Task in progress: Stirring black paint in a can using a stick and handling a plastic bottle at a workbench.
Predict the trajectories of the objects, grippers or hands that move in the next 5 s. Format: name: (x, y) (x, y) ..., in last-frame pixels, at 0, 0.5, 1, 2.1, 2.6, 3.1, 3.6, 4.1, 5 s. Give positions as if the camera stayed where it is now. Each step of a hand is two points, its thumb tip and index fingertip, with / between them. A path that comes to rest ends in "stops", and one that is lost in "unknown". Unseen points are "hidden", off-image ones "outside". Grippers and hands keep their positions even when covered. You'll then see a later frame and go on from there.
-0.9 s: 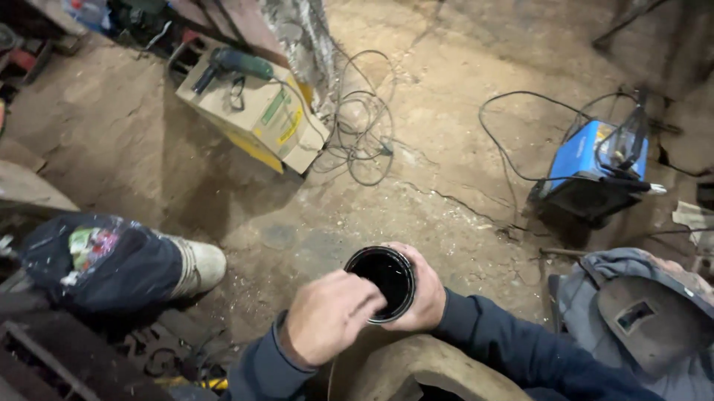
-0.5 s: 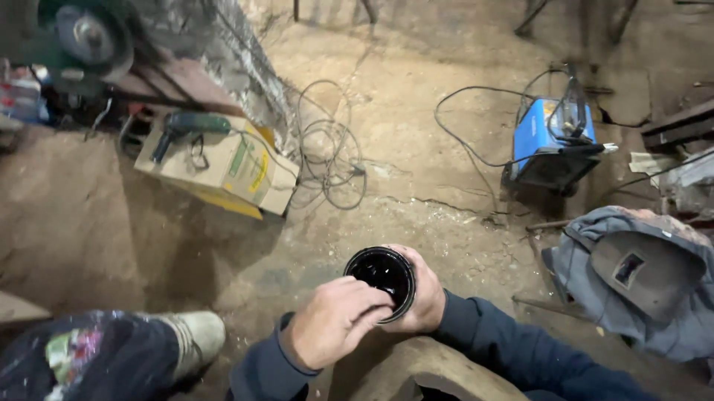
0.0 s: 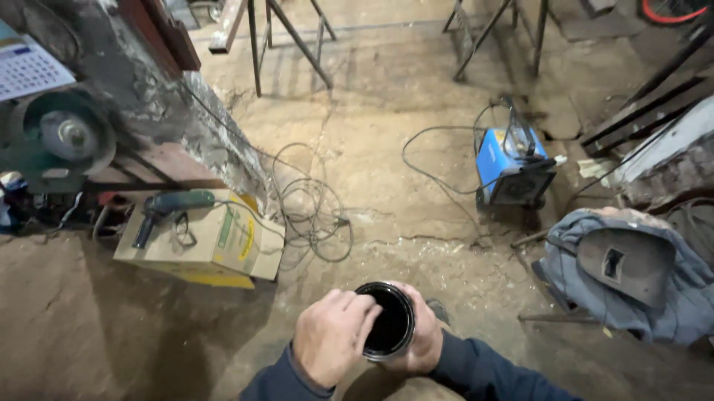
left hand: (379, 318)/(376, 313) (388, 332)/(381, 326) (392, 334)/(388, 325) (395, 332)/(393, 321) (384, 320)/(378, 315) (398, 341)/(396, 332) (381, 314)/(377, 311) (393, 336)/(386, 330) (388, 314)/(384, 307)
right hand: (371, 355)/(382, 292) (382, 360)/(381, 296) (375, 362)/(371, 311) (382, 358)/(379, 306) (381, 359)/(385, 294) (382, 362)/(380, 305) (380, 360)/(388, 292) (379, 360)/(378, 304) (384, 355)/(395, 284)

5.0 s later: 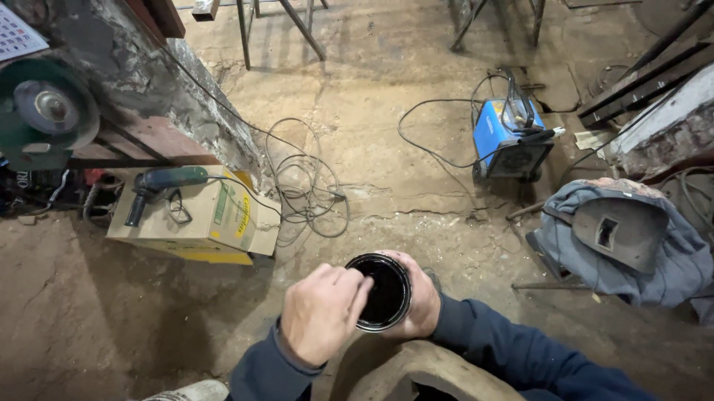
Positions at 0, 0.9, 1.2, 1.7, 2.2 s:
left hand: (372, 290)/(367, 283) (383, 295)/(380, 286) (388, 303)/(388, 294) (378, 291)/(371, 287) (387, 298)/(384, 288)
right hand: (372, 329)/(379, 258) (371, 329)/(375, 263) (377, 334)/(368, 268) (372, 329)/(381, 258) (373, 327)/(383, 257)

